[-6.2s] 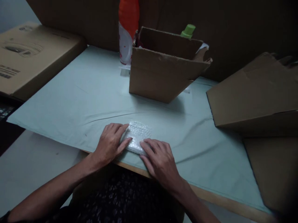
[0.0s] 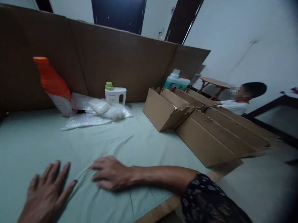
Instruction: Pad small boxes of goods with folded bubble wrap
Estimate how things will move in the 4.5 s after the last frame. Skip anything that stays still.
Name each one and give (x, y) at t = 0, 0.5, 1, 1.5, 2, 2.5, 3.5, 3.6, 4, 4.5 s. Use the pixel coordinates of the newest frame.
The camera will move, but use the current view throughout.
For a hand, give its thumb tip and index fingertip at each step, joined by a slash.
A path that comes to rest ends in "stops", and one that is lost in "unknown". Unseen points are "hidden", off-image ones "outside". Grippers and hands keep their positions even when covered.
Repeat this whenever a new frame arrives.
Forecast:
cardboard box holding white carton: (163, 110) (161, 110) (138, 124) (107, 143) (111, 145) (101, 140) (80, 142) (80, 142) (83, 141) (82, 139)
bubble wrap sheet: hidden hidden hidden hidden hidden (139, 112) (148, 134) stops
bubble wrap sheet: hidden hidden hidden hidden hidden (150, 104) (157, 125) stops
bubble wrap sheet: hidden hidden hidden hidden hidden hidden (124, 109) (122, 110) (125, 104) (136, 120)
left hand: (69, 190)/(68, 167) (102, 182)/(102, 163) unknown
right hand: (95, 180)/(92, 174) (164, 111)/(166, 113) (174, 143)/(166, 138) (138, 144)/(129, 144) (110, 106)/(106, 107) (146, 118)/(144, 119) (132, 119)/(128, 119) (127, 111)/(124, 109) (131, 102)/(130, 106) (140, 129)/(137, 126)

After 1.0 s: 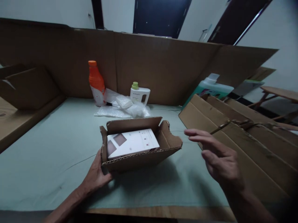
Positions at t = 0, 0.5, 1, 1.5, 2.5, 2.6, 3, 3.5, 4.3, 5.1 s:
cardboard box holding white carton: (155, 123) (124, 132) (127, 136) (120, 129) (105, 126) (105, 125) (107, 125) (107, 123) (124, 119) (120, 115)
bubble wrap sheet: hidden hidden hidden (159, 112) (161, 129) (161, 129) (161, 129) (161, 129) (161, 129) (154, 140)
bubble wrap sheet: hidden hidden hidden (173, 106) (176, 129) stops
bubble wrap sheet: hidden hidden hidden hidden (145, 107) (143, 108) (146, 103) (154, 119) stops
right hand: (188, 146)/(180, 140) (150, 140)/(143, 139) (133, 103)/(129, 104) (165, 119)/(163, 120) (150, 117)/(146, 116) (147, 109)/(144, 107) (153, 102)/(151, 106) (156, 129)/(154, 125) (140, 142)/(144, 124) (161, 133)/(158, 131)

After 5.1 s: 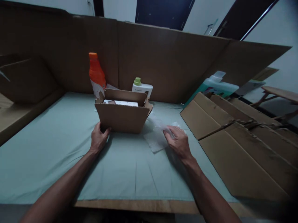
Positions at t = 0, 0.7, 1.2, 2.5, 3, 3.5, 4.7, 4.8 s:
cardboard box holding white carton: (123, 113) (132, 105) (132, 106) (132, 106) (132, 106) (132, 106) (132, 125) (131, 125)
bubble wrap sheet: (157, 139) (126, 158) (126, 158) (120, 160) (121, 164) (121, 168) (159, 122) (155, 123)
left hand: (110, 127)/(106, 124) (117, 119)/(115, 113) (111, 146)/(115, 136) (113, 175)/(113, 157) (114, 165)/(117, 155) (117, 166)/(111, 150) (114, 131)/(119, 132) (114, 130)/(119, 131)
right hand: (164, 132)/(160, 130) (137, 156)/(133, 148) (175, 172)/(171, 155) (128, 180)/(120, 176) (128, 177)/(121, 169) (127, 176)/(123, 167) (164, 118)/(161, 121) (161, 119)/(160, 121)

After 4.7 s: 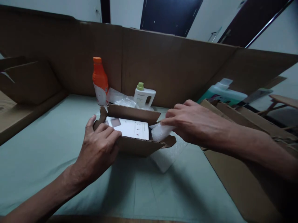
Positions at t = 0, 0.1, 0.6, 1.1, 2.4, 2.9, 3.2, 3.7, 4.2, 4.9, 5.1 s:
cardboard box holding white carton: (133, 133) (131, 132) (129, 131) (135, 131) (98, 144) (95, 129) outside outside (7, 98) stops
bubble wrap sheet: (162, 131) (158, 131) (157, 128) (153, 132) (126, 133) (111, 114) hidden hidden hidden hidden hidden
bubble wrap sheet: (168, 156) (168, 156) (168, 156) (168, 156) (168, 156) (168, 156) hidden hidden hidden (180, 151) (181, 155)
left hand: (113, 139)/(118, 140) (114, 138)/(119, 139) (114, 137)/(120, 136) (115, 137)/(124, 132) (73, 177)/(71, 152) unknown
right hand: (168, 127)/(164, 130) (164, 128)/(163, 130) (158, 131)/(152, 128) (159, 133)/(150, 134) (127, 153)/(124, 143) (107, 135)/(108, 130) unknown

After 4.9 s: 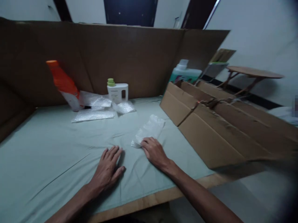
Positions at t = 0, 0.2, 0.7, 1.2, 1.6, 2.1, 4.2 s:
cardboard box holding red packet: (219, 138) (219, 138) (217, 136) (173, 139) (100, 136) (107, 126) (109, 112)
bubble wrap sheet: (149, 131) (145, 134) (142, 128) (120, 162) (80, 201) stops
bubble wrap sheet: (99, 102) (99, 102) (99, 102) (99, 102) (99, 102) (99, 102) (83, 94)
left hand: (120, 167)/(122, 150) (122, 161)/(118, 142) (126, 144)/(130, 142) (91, 159)/(101, 159) (78, 177)/(83, 169) (93, 148)/(93, 143) (71, 94)/(70, 96)
right hand: (141, 147)/(137, 148) (130, 149)/(127, 146) (213, 127)/(218, 116) (183, 140)/(177, 138) (135, 150)/(125, 143) (128, 136)/(130, 134) (136, 131)/(133, 130)

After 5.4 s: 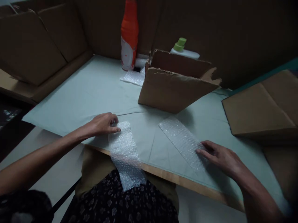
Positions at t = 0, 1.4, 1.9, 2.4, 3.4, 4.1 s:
bubble wrap sheet: (126, 155) (124, 118) (124, 118) (123, 102) (122, 118) (122, 123)
bubble wrap sheet: (183, 142) (156, 133) (124, 133) (124, 132) (125, 122) (126, 128)
left hand: (121, 126)/(118, 122) (142, 149)/(142, 132) (117, 137)/(113, 119) (116, 138)/(117, 124) (118, 133)/(118, 116) (116, 138)/(123, 129)
right hand: (196, 145)/(199, 147) (161, 135)/(165, 133) (132, 121)/(132, 116) (134, 126)/(135, 114) (137, 140)/(134, 140) (131, 139)/(128, 136)

